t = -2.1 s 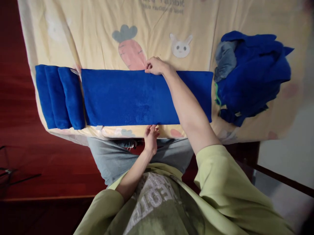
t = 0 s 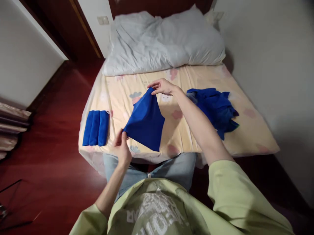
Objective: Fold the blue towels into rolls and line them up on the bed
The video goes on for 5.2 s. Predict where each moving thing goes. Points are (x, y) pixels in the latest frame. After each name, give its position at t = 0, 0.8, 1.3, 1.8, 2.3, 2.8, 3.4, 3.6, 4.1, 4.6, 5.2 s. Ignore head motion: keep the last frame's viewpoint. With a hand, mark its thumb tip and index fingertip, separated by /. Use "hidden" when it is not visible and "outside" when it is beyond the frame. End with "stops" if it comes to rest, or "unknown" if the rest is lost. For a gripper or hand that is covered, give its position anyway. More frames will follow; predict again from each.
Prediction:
blue towel with white tag: (145, 121) (121, 88) (131, 93) (133, 102) (147, 105) (148, 101) (148, 131) (147, 132) stops
left hand: (124, 131)/(121, 128) (56, 57)/(43, 42) (75, 68)/(58, 52) (68, 75)/(65, 66) (118, 75)/(115, 75) (126, 116)/(123, 115) (133, 150)/(132, 152) (130, 150)/(128, 152) (132, 123)/(130, 122) (134, 115)/(134, 115) (133, 141)/(134, 143)
right hand: (149, 96)/(148, 88) (162, 50)/(173, 35) (179, 43)/(183, 38) (193, 77)/(196, 69) (175, 77)/(180, 74) (172, 115)/(175, 113) (167, 147)/(169, 148) (165, 151)/(168, 153) (164, 125)/(166, 122) (163, 114)/(163, 117) (165, 142)/(162, 141)

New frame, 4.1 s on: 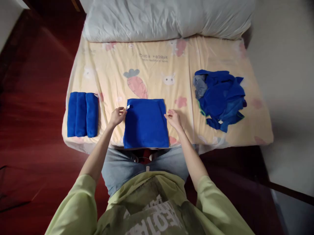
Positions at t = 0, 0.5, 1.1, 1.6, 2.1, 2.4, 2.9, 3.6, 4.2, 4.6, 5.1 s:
blue towel with white tag: (146, 123) (146, 122) (146, 125) (146, 125) (146, 124) (147, 120) (148, 114) stops
left hand: (127, 111)/(125, 109) (129, 101)/(129, 101) (129, 134)/(131, 135) (135, 105)/(133, 104) (131, 106)/(127, 105) (131, 97)/(128, 97) (134, 106)/(132, 105) (120, 115)/(120, 114) (131, 96)/(131, 96) (129, 93)/(130, 93) (130, 99)/(128, 95)
right hand: (164, 114)/(167, 111) (165, 101)/(164, 105) (165, 134)/(161, 132) (158, 107)/(157, 106) (165, 100)/(166, 106) (167, 98)/(167, 101) (164, 102)/(163, 103) (178, 116)/(177, 117) (162, 97)/(162, 97) (166, 92)/(164, 95) (166, 95)/(167, 95)

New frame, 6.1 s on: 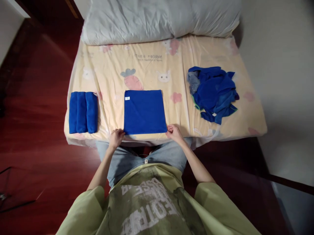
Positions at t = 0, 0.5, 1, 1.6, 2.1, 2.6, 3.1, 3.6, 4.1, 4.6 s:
left hand: (124, 133)/(124, 134) (144, 123)/(142, 114) (135, 123)/(129, 115) (132, 95)/(127, 90) (138, 118)/(140, 108) (129, 135)/(132, 128) (126, 131)/(127, 131) (124, 126)/(125, 126) stops
right hand: (167, 131)/(166, 127) (145, 124)/(145, 116) (154, 123)/(158, 115) (151, 96)/(155, 90) (152, 117)/(150, 107) (165, 132)/(160, 127) (166, 129)/(163, 127) (165, 125)/(167, 128) (165, 122)/(164, 125) (165, 122)/(165, 123)

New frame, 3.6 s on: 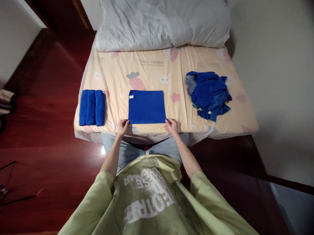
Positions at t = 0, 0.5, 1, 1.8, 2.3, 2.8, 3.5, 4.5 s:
right hand: (165, 119)/(167, 123) (165, 118)/(165, 121) (165, 118)/(165, 120) (164, 120)/(161, 118) (164, 123)/(161, 118) (164, 121)/(161, 117) (165, 117)/(164, 118) (164, 118)/(163, 117)

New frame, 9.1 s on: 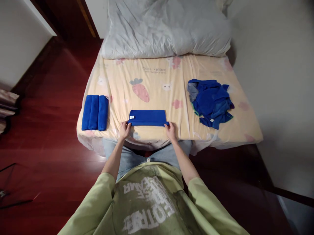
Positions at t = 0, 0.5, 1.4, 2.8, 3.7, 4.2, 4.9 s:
blue towel with white tag: (148, 118) (147, 120) (147, 121) (147, 120) (146, 120) (147, 121) (97, 117)
right hand: (165, 124)/(165, 123) (165, 123)/(165, 124) (163, 123)/(167, 123) (164, 122)/(165, 120) (164, 121)/(161, 120) (165, 121)/(161, 119) (112, 99)/(111, 98)

